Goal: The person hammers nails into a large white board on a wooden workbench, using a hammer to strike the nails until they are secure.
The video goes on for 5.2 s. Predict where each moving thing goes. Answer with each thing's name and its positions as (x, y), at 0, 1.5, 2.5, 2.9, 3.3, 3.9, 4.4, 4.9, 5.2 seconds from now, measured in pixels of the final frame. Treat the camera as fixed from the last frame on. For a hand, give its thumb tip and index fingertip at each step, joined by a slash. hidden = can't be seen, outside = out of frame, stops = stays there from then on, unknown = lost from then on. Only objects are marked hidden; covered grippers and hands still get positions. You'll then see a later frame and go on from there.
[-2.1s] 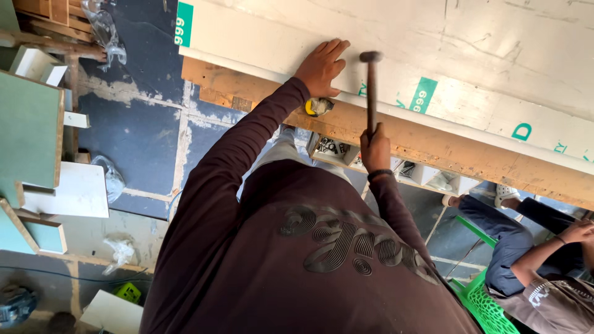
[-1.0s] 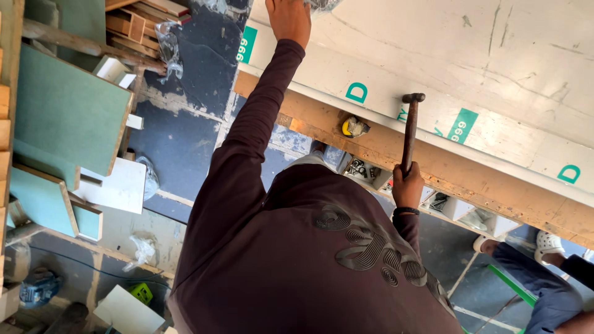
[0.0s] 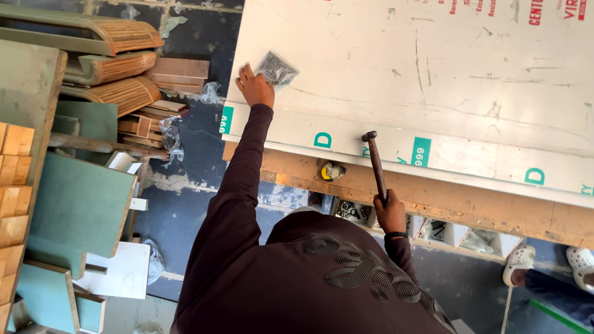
hammer with wooden handle: (376, 167) (464, 214) (433, 222) (426, 234) (422, 222) (414, 200) (402, 183) (393, 176) (398, 174)
clear plastic bag of nails: (277, 70) (354, 93) stops
small metal nail: hidden hidden (334, 182) (354, 159) (373, 148) (384, 149) (383, 148) stops
left hand: (266, 84)/(263, 82) (416, 106)/(409, 106) (338, 177)/(337, 175) (353, 158)/(355, 151) (375, 148)/(375, 146) (384, 149)/(382, 148) stops
right hand: (376, 196)/(382, 199) (451, 242)/(454, 249) (423, 254)/(426, 257) (411, 264)/(413, 268) (407, 253)/(410, 256) (402, 233)/(406, 234) (392, 217)/(397, 217) (387, 208)/(394, 209) (388, 208)/(395, 209)

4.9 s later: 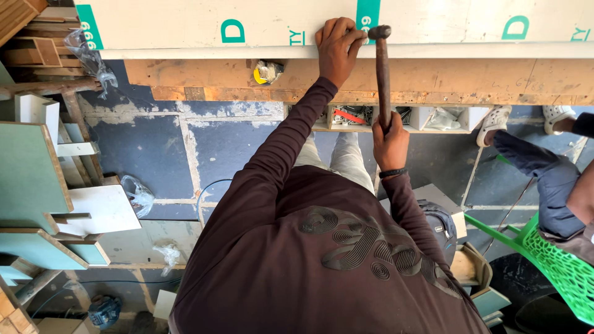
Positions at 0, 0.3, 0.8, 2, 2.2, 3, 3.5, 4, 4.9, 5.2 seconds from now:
hammer with wooden handle: (382, 76) (389, 73) (379, 75) (406, 74) (408, 69) outside outside outside outside (399, 60)
left hand: (367, 39)/(364, 37) (366, 40)/(363, 39) (364, 40)/(361, 39) (353, 38)/outside (350, 36)/outside (362, 36)/outside (362, 39)/outside (361, 37)/(360, 1) (360, 36)/(350, 18) (359, 36)/(349, 19)
right hand: (377, 118)/(385, 117) (379, 118)/(386, 117) (374, 117)/(382, 122) (390, 117)/(396, 121) (391, 117)/(396, 119) outside outside outside (515, 12)/outside (404, 108)/(409, 105)

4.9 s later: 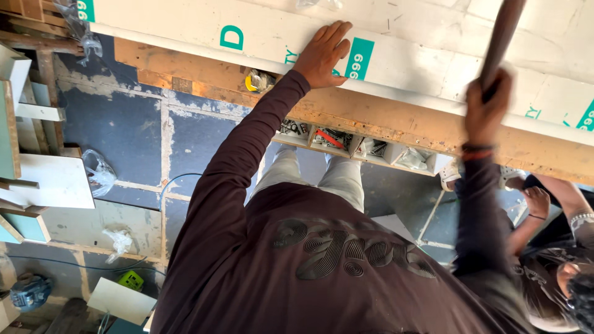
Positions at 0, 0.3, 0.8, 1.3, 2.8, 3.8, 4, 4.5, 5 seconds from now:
hammer with wooden handle: (499, 42) (376, 104) (372, 103) (363, 106) (372, 106) (426, 177) (427, 174) (443, 167) (453, 166)
small metal nail: hidden hidden hidden hidden hidden hidden hidden (308, 66) (393, 58)
left hand: (344, 74)/(339, 56) (344, 74)/(337, 57) (343, 75)/(339, 53) (344, 73)/(339, 52) (346, 68)/(338, 52) outside outside (307, 67)/(310, 57) (394, 58)/(394, 56)
right hand: (473, 87)/(484, 76) (374, 148)/(379, 146) (363, 148)/(372, 140) (358, 148)/(370, 139) (365, 145)/(375, 144) (401, 199)/(399, 203) (402, 197)/(400, 201) (420, 198)/(419, 201) (443, 202)/(451, 197)

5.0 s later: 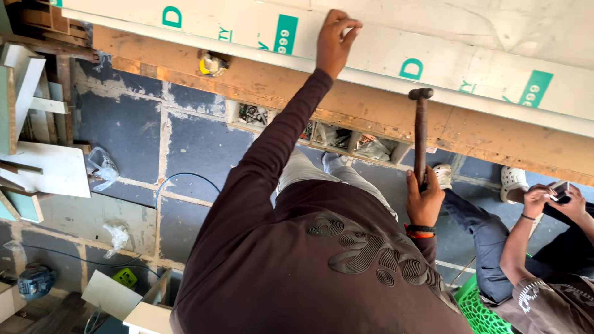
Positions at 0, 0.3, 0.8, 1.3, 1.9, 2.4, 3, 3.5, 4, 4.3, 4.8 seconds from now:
hammer with wooden handle: (420, 135) (417, 135) (424, 108) (397, 63) (395, 59) (391, 61) (402, 56) (401, 50) (397, 41) (409, 32) (398, 25)
small metal nail: (356, 28) (370, 29) (369, 30) (371, 28) (372, 28) (371, 30) hidden hidden hidden hidden hidden
left hand: (357, 28)/(358, 25) (370, 30)/(369, 27) (368, 31)/(366, 30) (371, 29)/(369, 29) (372, 30)/(370, 30) (372, 30)/(370, 31) (372, 40)/(366, 19) (349, 65)/(358, 25) (348, 65)/(352, 21) (347, 65)/(349, 24) (346, 64)/(347, 26)
right hand: (411, 171)/(421, 168) (411, 172)/(422, 166) (416, 149)/(426, 144) (393, 106)/(401, 103) (387, 103)/(396, 97) (386, 103)/(394, 99) (393, 102)/(401, 97) (395, 98)/(403, 92) (389, 93)/(399, 85) (394, 90)/(404, 84) (392, 81)/(400, 82)

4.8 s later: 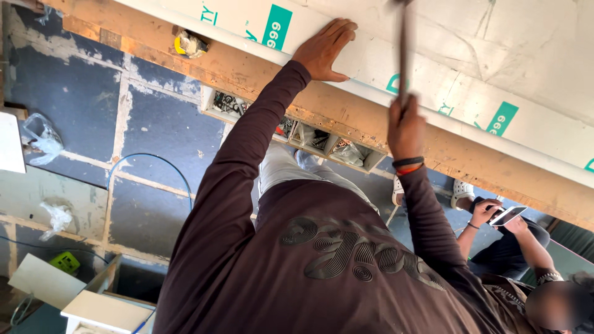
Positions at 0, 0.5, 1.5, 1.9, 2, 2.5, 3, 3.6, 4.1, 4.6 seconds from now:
hammer with wooden handle: (406, 48) (392, 71) (449, 56) (445, 52) (495, 83) (422, 70) (420, 145) (406, 161) (380, 126) (379, 123)
left hand: (345, 75)/(351, 37) (344, 74)/(349, 38) (343, 73)/(348, 38) (342, 71)/(347, 37) (342, 71)/(346, 36) (341, 69)/(346, 35) (339, 75)/(350, 32) (374, 75)/(393, 41) (391, 40)/(409, 26) (395, 33)/(416, 25)
right hand: (392, 103)/(399, 105) (390, 110)/(398, 112) (413, 109)/(418, 111) (414, 110)/(416, 113) (421, 111)/(423, 109) (399, 111)/(402, 110) (383, 167)/(387, 163) (384, 159)/(384, 157) (373, 121)/(358, 112) (372, 116)/(357, 108)

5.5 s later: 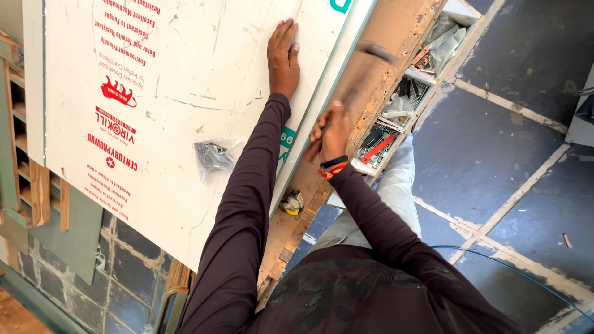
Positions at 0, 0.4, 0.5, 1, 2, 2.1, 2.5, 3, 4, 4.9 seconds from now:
hammer with wooden handle: (351, 93) (365, 106) (388, 125) (448, 127) outside (346, 63) (338, 77) (346, 35) outside outside
left hand: (295, 45)/(296, 24) (315, 54)/(297, 23) (326, 56)/(303, 22) (346, 62)/(324, 31) (345, 97)/(303, 81) (345, 96)/(303, 80) (344, 95)/(305, 79) (347, 89)/(307, 73) (278, 70)/(279, 73) (379, 27)/(376, 21)
right hand: (336, 103)/(329, 115) (351, 119)/(344, 132) (377, 129)/(371, 141) (429, 150)/(430, 147) (378, 62)/(380, 61) (371, 76)/(378, 74) (362, 85)/(373, 80) (375, 70)/(388, 69) (524, 34)/(552, 48) outside

